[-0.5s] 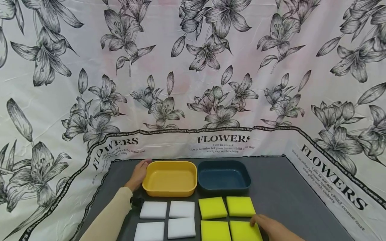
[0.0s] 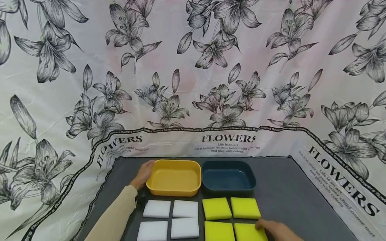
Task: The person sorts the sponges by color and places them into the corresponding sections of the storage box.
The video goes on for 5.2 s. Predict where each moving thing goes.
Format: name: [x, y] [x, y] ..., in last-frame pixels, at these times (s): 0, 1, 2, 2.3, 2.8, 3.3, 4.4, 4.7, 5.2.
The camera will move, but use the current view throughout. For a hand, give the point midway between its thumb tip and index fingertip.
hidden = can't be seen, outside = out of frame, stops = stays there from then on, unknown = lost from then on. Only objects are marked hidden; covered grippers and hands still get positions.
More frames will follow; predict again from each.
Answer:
yellow sponge: [250, 233] [202, 169] [171, 171] [167, 173] [165, 175] stops
right hand: [259, 235] [210, 171] [180, 171] [176, 173] [173, 174] [171, 176] [194, 157] [212, 154] [245, 162]

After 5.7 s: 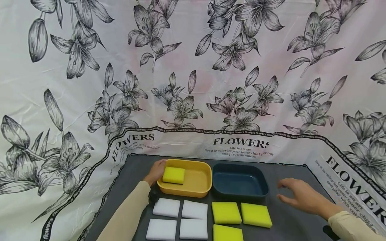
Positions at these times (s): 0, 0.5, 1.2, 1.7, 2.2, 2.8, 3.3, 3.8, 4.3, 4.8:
yellow sponge: [256, 215] [256, 215] [256, 215] [263, 213] [266, 191] [232, 176] [210, 172] [194, 170] [183, 170] [175, 171]
right hand: [277, 193] [268, 213] [262, 218] [270, 216] [274, 195] [240, 179] [219, 174] [201, 172] [190, 171] [183, 172]

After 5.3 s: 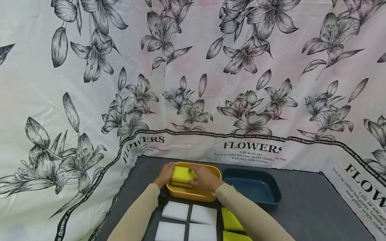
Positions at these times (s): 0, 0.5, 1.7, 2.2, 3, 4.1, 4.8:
yellow sponge: [236, 237] [236, 237] [236, 237] [236, 237] [236, 237] outside [241, 211]
right hand: [190, 176] [198, 176] [235, 186] [248, 198] [256, 236] outside [250, 211]

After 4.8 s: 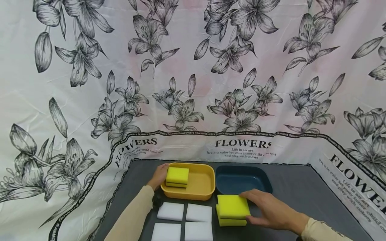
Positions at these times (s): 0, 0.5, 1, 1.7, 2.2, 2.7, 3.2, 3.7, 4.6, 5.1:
yellow sponge: [233, 206] [223, 182] [211, 174] [201, 178] [197, 181] stops
right hand: [242, 205] [233, 182] [221, 173] [210, 176] [207, 181] [207, 182] [208, 177] [221, 181] [235, 195] [239, 205]

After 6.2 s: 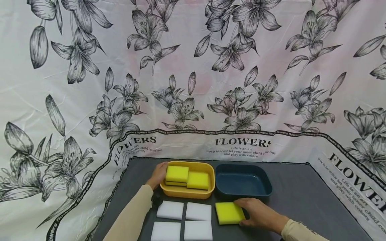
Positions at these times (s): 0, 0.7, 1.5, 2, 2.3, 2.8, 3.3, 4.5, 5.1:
yellow sponge: [230, 213] [229, 211] [220, 182] [212, 173] [207, 173] [202, 173] [199, 176] [205, 177] [205, 177]
left hand: [172, 162] [172, 162] [172, 162] [173, 162] [172, 162] [172, 162] [172, 162] [164, 159] [165, 155]
right hand: [237, 213] [236, 210] [229, 182] [221, 174] [216, 173] [210, 173] [208, 178] [246, 156] [265, 163]

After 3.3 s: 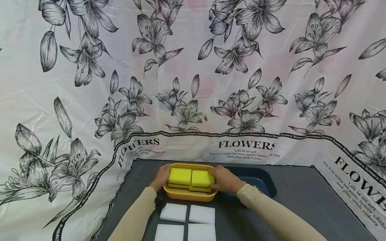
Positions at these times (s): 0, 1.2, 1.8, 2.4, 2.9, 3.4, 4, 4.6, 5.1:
white sponge: [202, 214] [202, 214] [202, 214] [202, 214] [202, 214] [202, 214] [202, 214] [206, 211] [223, 193]
left hand: [176, 164] [167, 161] [168, 157] [190, 170] [201, 206] [201, 212] [202, 214] [206, 211] [220, 193]
right hand: [211, 180] [249, 158] [269, 165] [270, 169] [271, 173] stops

